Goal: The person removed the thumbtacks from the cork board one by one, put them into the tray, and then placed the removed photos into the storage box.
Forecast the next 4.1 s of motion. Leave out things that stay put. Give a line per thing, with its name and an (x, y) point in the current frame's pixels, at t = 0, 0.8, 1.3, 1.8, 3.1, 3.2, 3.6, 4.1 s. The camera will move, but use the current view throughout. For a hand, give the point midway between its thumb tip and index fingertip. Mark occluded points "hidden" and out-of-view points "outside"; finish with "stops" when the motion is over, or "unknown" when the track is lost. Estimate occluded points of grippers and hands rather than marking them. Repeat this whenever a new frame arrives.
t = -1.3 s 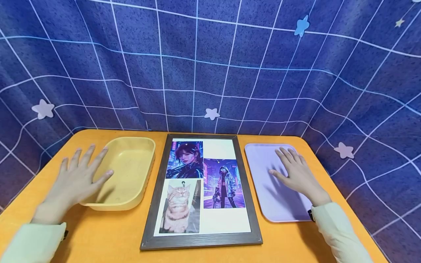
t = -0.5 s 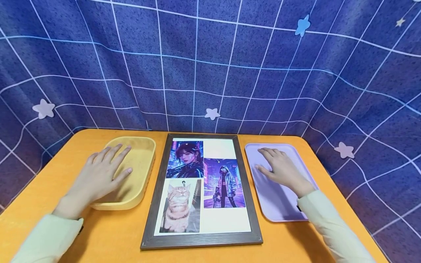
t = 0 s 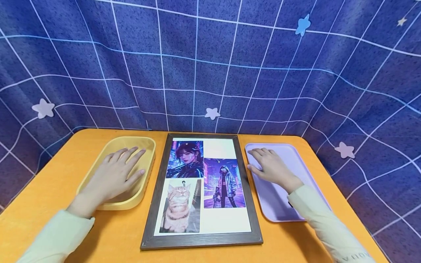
left hand: (140, 161) (161, 168) (176, 175) (188, 181) (207, 190) stops
right hand: (243, 159) (230, 161) (225, 162) (219, 162) (214, 162) stops

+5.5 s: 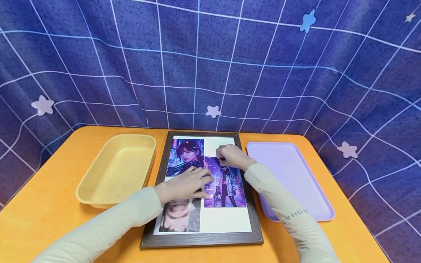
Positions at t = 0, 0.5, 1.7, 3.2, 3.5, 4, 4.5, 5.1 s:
small metal thumbtack: (220, 159) (220, 159) (220, 159) (220, 159) (220, 158) (225, 155) (235, 153) (254, 151)
right hand: (216, 160) (216, 160) (215, 161) (215, 160) (215, 159) (217, 156) (227, 153) (246, 153)

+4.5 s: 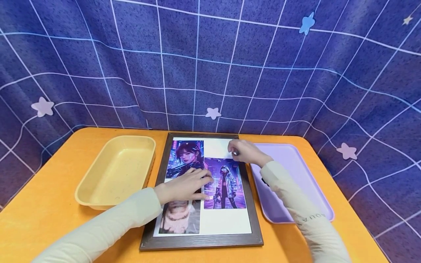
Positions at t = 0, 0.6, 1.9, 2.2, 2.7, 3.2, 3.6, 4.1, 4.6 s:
small metal thumbtack: (235, 154) (253, 152) (259, 159) (260, 160) (259, 161) hidden hidden hidden hidden
right hand: (227, 154) (246, 154) (257, 160) (257, 162) (256, 159) (250, 156) (241, 156) (233, 159) (230, 162)

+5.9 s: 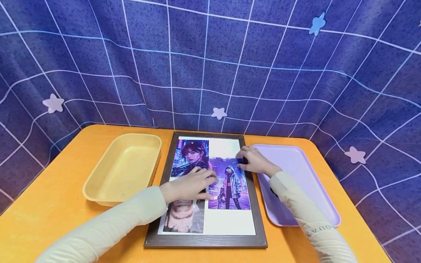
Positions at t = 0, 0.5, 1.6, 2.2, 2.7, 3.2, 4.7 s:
left hand: (212, 189) (212, 189) (208, 184) (193, 171) (171, 156) (145, 147) (99, 155)

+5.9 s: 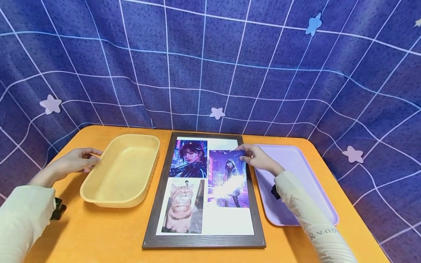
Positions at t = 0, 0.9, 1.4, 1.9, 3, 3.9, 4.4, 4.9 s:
purple photo of a hooded figure: (228, 178) (228, 168) (217, 164) (196, 166) (153, 162) (131, 158) (129, 164) (131, 167)
right hand: (233, 155) (235, 145) (223, 140) (204, 141) (167, 136) (149, 133) (145, 138) (143, 139)

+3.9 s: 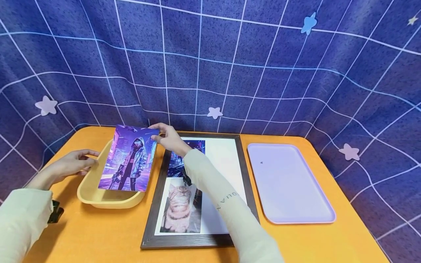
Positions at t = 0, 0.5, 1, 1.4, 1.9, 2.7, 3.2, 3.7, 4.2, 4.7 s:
purple photo of a hooded figure: (128, 159) (126, 165) (128, 168) (125, 171) (125, 171) (125, 177) stops
left hand: (94, 159) (95, 159) (95, 159) (95, 160) (95, 159) (95, 159) (95, 156) (99, 148) (125, 144) (150, 147)
right hand: (146, 133) (142, 138) (140, 140) (141, 141) (144, 141) (145, 141) (161, 141) (179, 140) (186, 140) (189, 140)

